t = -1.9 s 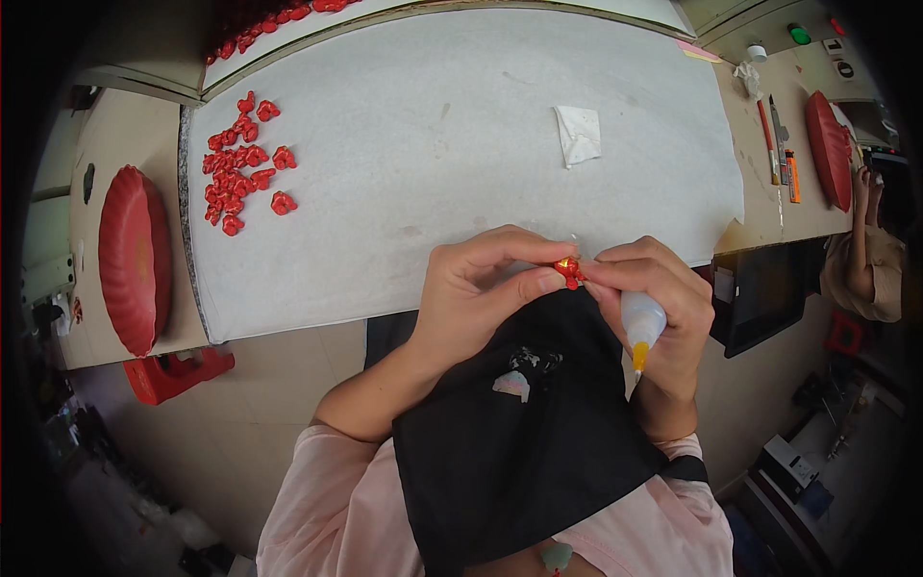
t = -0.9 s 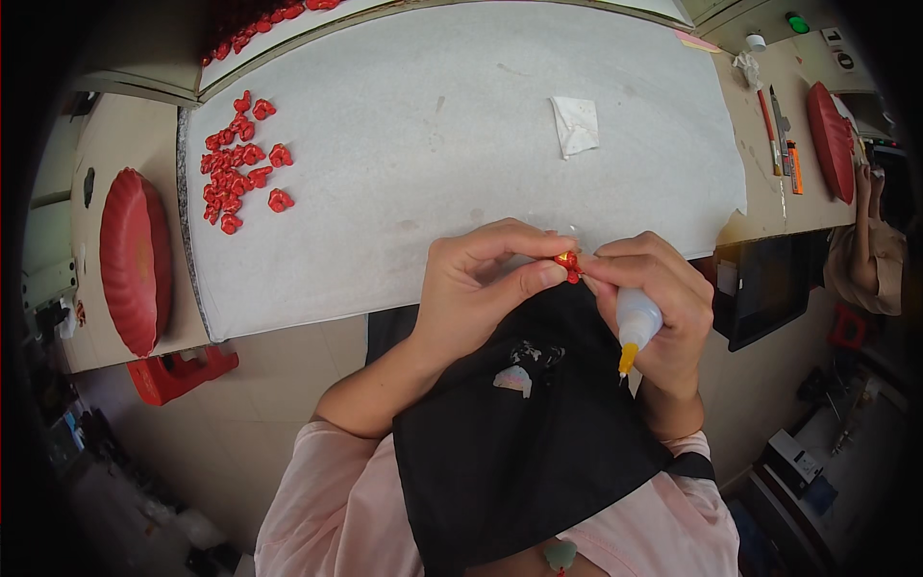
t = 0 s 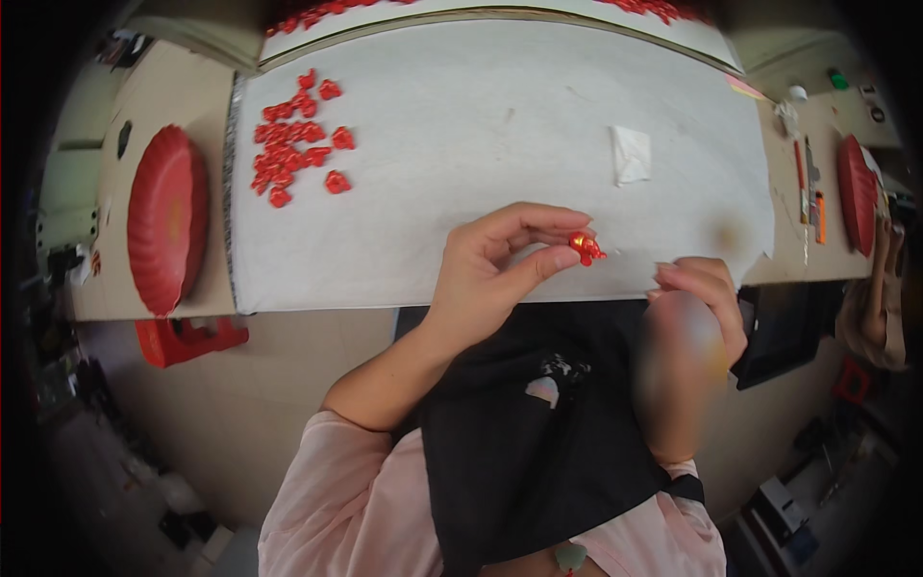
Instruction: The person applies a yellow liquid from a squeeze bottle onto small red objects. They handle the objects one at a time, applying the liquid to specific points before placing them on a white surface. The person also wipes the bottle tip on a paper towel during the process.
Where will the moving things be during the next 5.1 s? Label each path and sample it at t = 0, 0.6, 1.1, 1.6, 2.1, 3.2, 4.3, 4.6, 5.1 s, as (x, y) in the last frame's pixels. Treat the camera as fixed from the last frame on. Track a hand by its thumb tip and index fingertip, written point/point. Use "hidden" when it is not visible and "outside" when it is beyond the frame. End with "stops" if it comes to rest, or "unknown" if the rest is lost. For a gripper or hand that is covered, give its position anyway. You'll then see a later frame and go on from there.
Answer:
squeeze bottle with yellow nozzle: (698, 329) (704, 301) (702, 271) (696, 263) (707, 293) (679, 357) (674, 359) stops
small red and gold figurine: (586, 247) (372, 156) stops
small red and gold figurine: hidden hidden hidden (521, 5) (598, 253) (597, 269) (594, 270) (594, 268) (592, 260)
left hand: (558, 251)/(571, 221) (363, 148)/(375, 139) outside outside (583, 250)/(603, 229) (577, 260)/(597, 240) (578, 263)/(595, 243) (578, 268)/(591, 241) (577, 268)/(589, 237)
right hand: (645, 291)/(663, 271) (657, 273)/(670, 256) (659, 246)/(671, 230) (686, 277)/(710, 231) (704, 312)/(726, 251) (616, 376)/(703, 348) (621, 381)/(693, 339) (619, 378)/(692, 338) (616, 373)/(691, 337)

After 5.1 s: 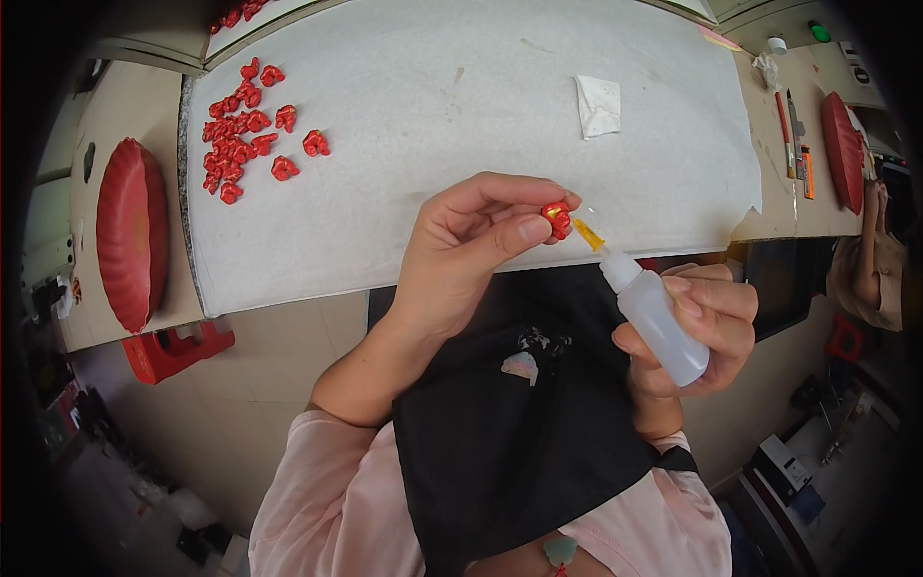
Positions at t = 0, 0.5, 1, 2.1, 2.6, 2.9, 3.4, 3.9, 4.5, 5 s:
squeeze bottle with yellow nozzle: (658, 322) (661, 318) (650, 27) (683, 155) (686, 249) (675, 262) (657, 286) (650, 296) (647, 301) (643, 300)
small red and gold figurine: (557, 219) (555, 215) (509, 182) (532, 190) (576, 224) (578, 226) (576, 230) (575, 236) stops
tiny red figurine part: hidden hidden hidden (597, 151) (605, 224) (594, 227) (588, 232) (587, 241) stops
left hand: (540, 230)/(551, 194) (538, 219)/(552, 185) (478, 185)/(501, 155) (508, 191)/(527, 161) (562, 227)/(568, 198) (566, 232)/(573, 202) (564, 239)/(571, 209) (563, 247)/(575, 217) (561, 248)/(571, 226) (562, 246)/(571, 225)
right hand: (596, 346)/(680, 300) (600, 344)/(682, 299) (624, 45)/(641, 13) (617, 150)/(611, 141) (614, 235)/(622, 221) (600, 242)/(609, 226) (593, 245)/(609, 230) (592, 258)/(606, 234) (590, 259)/(602, 240) (588, 260)/(600, 241)

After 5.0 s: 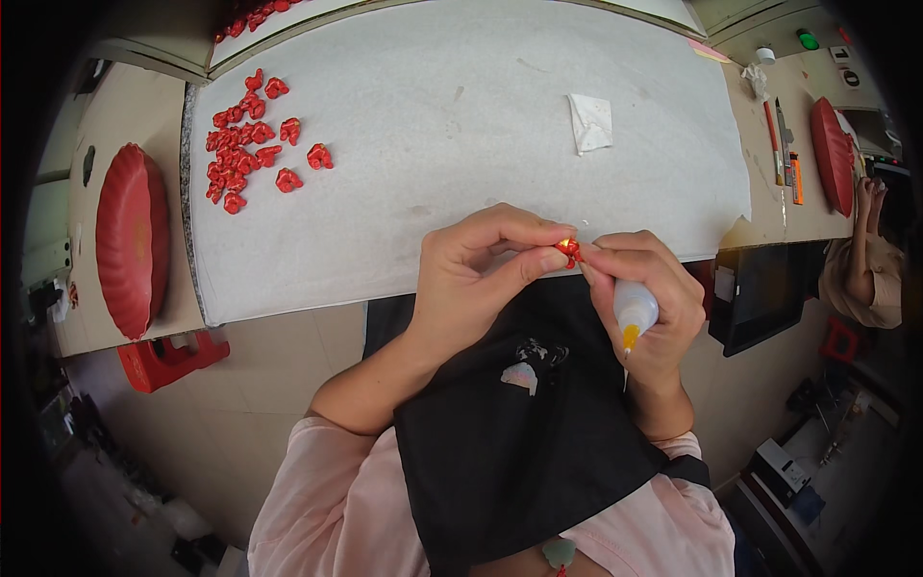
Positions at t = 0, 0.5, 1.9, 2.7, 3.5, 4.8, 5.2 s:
squeeze bottle with yellow nozzle: (635, 307) (635, 310) (635, 297) (680, 277) (670, 278) (635, 275) (628, 297)
small red and gold figurine: (320, 156) (320, 156) (320, 156) (320, 156) (320, 156) (576, 235) (580, 234)
small red and gold figurine: (568, 251) (569, 252) (565, 248) (460, 162) (322, 113) stops
tiny red figurine part: (577, 255) (577, 258) (574, 252) (485, 168) hidden hidden hidden
left hand: (556, 257)/(565, 237) (556, 260)/(564, 240) (552, 254)/(563, 228) (455, 173)/(463, 148) (311, 114)/(315, 99) (554, 250)/(561, 210) (552, 241)/(569, 212)
right hand: (582, 271)/(593, 252) (581, 273)/(593, 251) (575, 262)/(592, 245) (627, 249)/(644, 224) (628, 259)/(640, 241) (579, 246)/(598, 238) (579, 250)/(598, 237)

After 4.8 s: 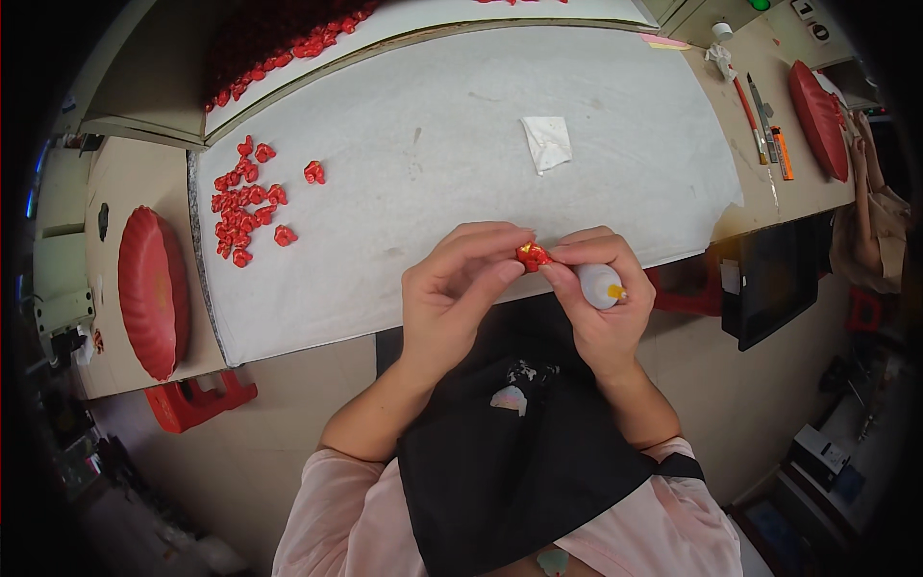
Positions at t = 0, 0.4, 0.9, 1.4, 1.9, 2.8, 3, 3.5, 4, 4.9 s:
squeeze bottle with yellow nozzle: (601, 286) (597, 308) (608, 285) (614, 283) (620, 262) (629, 241) (656, 242) (694, 275) (647, 339) (637, 345)
small red and gold figurine: (532, 257) (534, 255) (360, 213) (327, 217) (296, 222) stops
small red and gold figurine: hidden hidden hidden hidden hidden (390, 158) (502, 199) (539, 246) (539, 256) (545, 265)
left hand: (520, 273)/(520, 234) (517, 265)/(528, 235) (354, 222)/(357, 199) (318, 193)/(316, 176) outside (380, 161)/(379, 133) (488, 206)/(496, 174) (517, 249)/(538, 218) (522, 261)/(541, 227) (527, 270)/(545, 235)
right hand: (543, 266)/(558, 256) (546, 269)/(557, 254) (559, 261)/(567, 241) (571, 262)/(579, 243) (592, 244)/(602, 220) (616, 256)/(646, 213) (644, 257)/(657, 208) (677, 298)/(709, 258) (588, 354)/(667, 319) (586, 372)/(655, 327)

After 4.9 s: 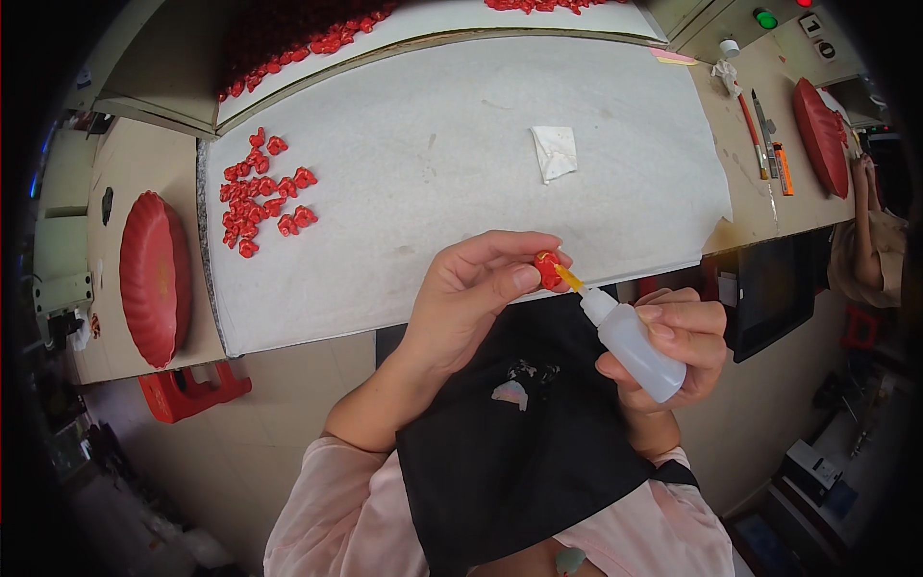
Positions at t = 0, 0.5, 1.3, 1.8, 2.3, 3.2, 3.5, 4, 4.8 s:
squeeze bottle with yellow nozzle: (636, 348) (635, 347) (629, 346) (630, 332) (556, 13) (639, 204) (662, 256) (658, 263) (641, 292)
small red and gold figurine: (549, 268) (549, 267) (547, 263) (542, 256) (481, 221) (507, 230) (553, 252) (564, 260) (561, 267)
tiny red figurine part: hidden hidden hidden hidden hidden (568, 192) (598, 247) (591, 257) (573, 266)
left hand: (531, 272)/(550, 240) (533, 271)/(548, 240) (530, 269)/(547, 238) (524, 260)/(538, 228) (455, 229)/(472, 197) (485, 232)/(502, 203) (538, 255)/(551, 226) (551, 264)/(562, 235) (545, 276)/(558, 243)
right hand: (586, 372)/(653, 330) (581, 370)/(649, 330) (578, 369)/(644, 325) (578, 353)/(646, 311) (524, 23)/(529, 6) (574, 199)/(578, 185) (603, 252)/(608, 239) (610, 257)/(606, 250) (578, 276)/(583, 261)

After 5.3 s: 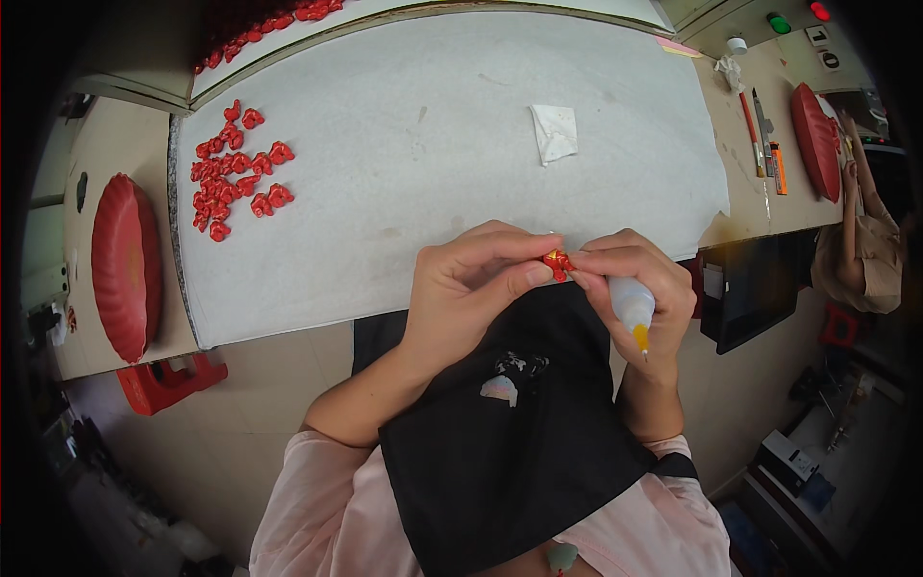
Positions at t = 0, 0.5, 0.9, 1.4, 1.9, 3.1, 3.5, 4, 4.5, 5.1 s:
squeeze bottle with yellow nozzle: (632, 303) (627, 312) (622, 325) (648, 319) (655, 306) (648, 241) (626, 250) (674, 316) (628, 345) hidden
small red and gold figurine: (557, 264) (555, 267) (557, 270) (553, 253) (498, 217) (302, 173) stops
tiny red figurine part: (567, 264) (566, 268) (565, 274) (569, 260) (516, 219) hidden hidden hidden hidden hidden
small red and gold figurine: hidden hidden hidden hidden hidden hidden (455, 179) (527, 254) (528, 257) (530, 261)
left hand: (542, 272)/(557, 242) (542, 273)/(557, 243) (542, 278)/(555, 249) (537, 263)/(547, 221) (481, 228)/(491, 200) outside (441, 186)/(460, 155) (508, 249)/(525, 216) unknown
right hand: (574, 272)/(580, 259) (570, 274)/(580, 260) (565, 281)/(581, 265) (578, 277)/(604, 251) (586, 268)/(610, 242) (614, 229)/(647, 188) (625, 266)/(631, 216) (652, 345)/(698, 289) (566, 365)/(647, 326) unknown

